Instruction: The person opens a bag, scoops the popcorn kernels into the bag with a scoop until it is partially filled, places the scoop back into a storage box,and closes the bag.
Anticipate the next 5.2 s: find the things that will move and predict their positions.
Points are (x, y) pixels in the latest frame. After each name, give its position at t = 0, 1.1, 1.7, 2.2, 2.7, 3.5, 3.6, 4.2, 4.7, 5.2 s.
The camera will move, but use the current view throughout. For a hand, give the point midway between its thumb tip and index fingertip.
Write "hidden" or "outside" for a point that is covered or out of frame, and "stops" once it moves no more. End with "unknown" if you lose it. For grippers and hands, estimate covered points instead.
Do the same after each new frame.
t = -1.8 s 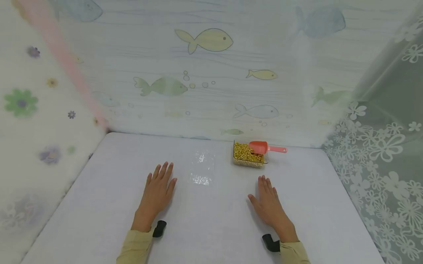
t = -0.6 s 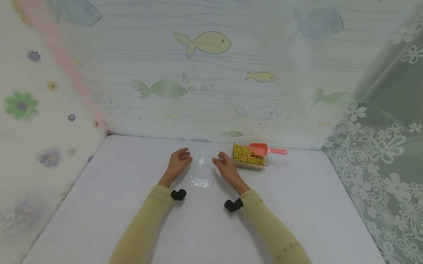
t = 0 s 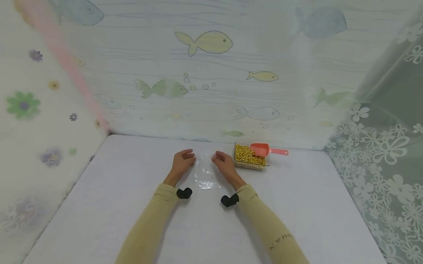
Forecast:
clear plastic zip bag: (205, 172) (203, 173) (207, 175) (213, 176) (216, 178) stops
left hand: (192, 155) (192, 151) (202, 157) (209, 159) (215, 160) (217, 163) (217, 163) (217, 164) (213, 166) (209, 171)
right hand: (212, 155) (212, 157) (214, 163) (218, 169) (222, 173) (220, 172) (219, 172) (219, 173) (222, 170) (222, 169)

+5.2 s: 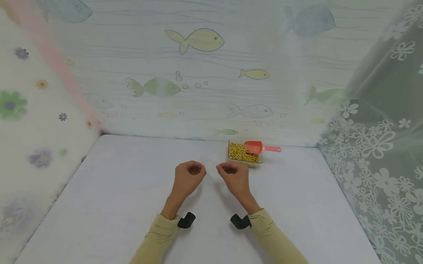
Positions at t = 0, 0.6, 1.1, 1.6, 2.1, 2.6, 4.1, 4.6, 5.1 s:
clear plastic zip bag: (211, 177) (209, 177) (208, 177) (207, 177) (204, 176) (206, 177) (204, 173) stops
left hand: (203, 169) (202, 167) (198, 171) (197, 169) (195, 162) (197, 172) (196, 165) stops
right hand: (215, 167) (213, 169) (215, 164) (212, 167) (209, 172) (211, 168) (209, 168) (209, 167) (207, 163)

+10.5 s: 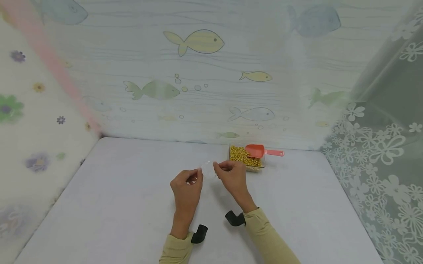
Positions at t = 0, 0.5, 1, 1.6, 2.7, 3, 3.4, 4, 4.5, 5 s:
right hand: (212, 166) (212, 167) (219, 168) (254, 159) (278, 154) (273, 154) (268, 154) (266, 155) (269, 152) (269, 149)

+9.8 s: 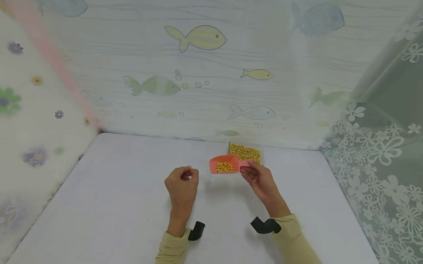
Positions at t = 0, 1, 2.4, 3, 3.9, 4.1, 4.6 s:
red plastic scoop: (232, 164) (219, 164) (215, 162) (214, 158) (233, 153) (238, 154) (250, 153)
scoopful of yellow popcorn kernels: (224, 167) (213, 168) hidden (203, 176) stops
right hand: (246, 162) (233, 161) (223, 157) (220, 155) (245, 152) (251, 153) (261, 152)

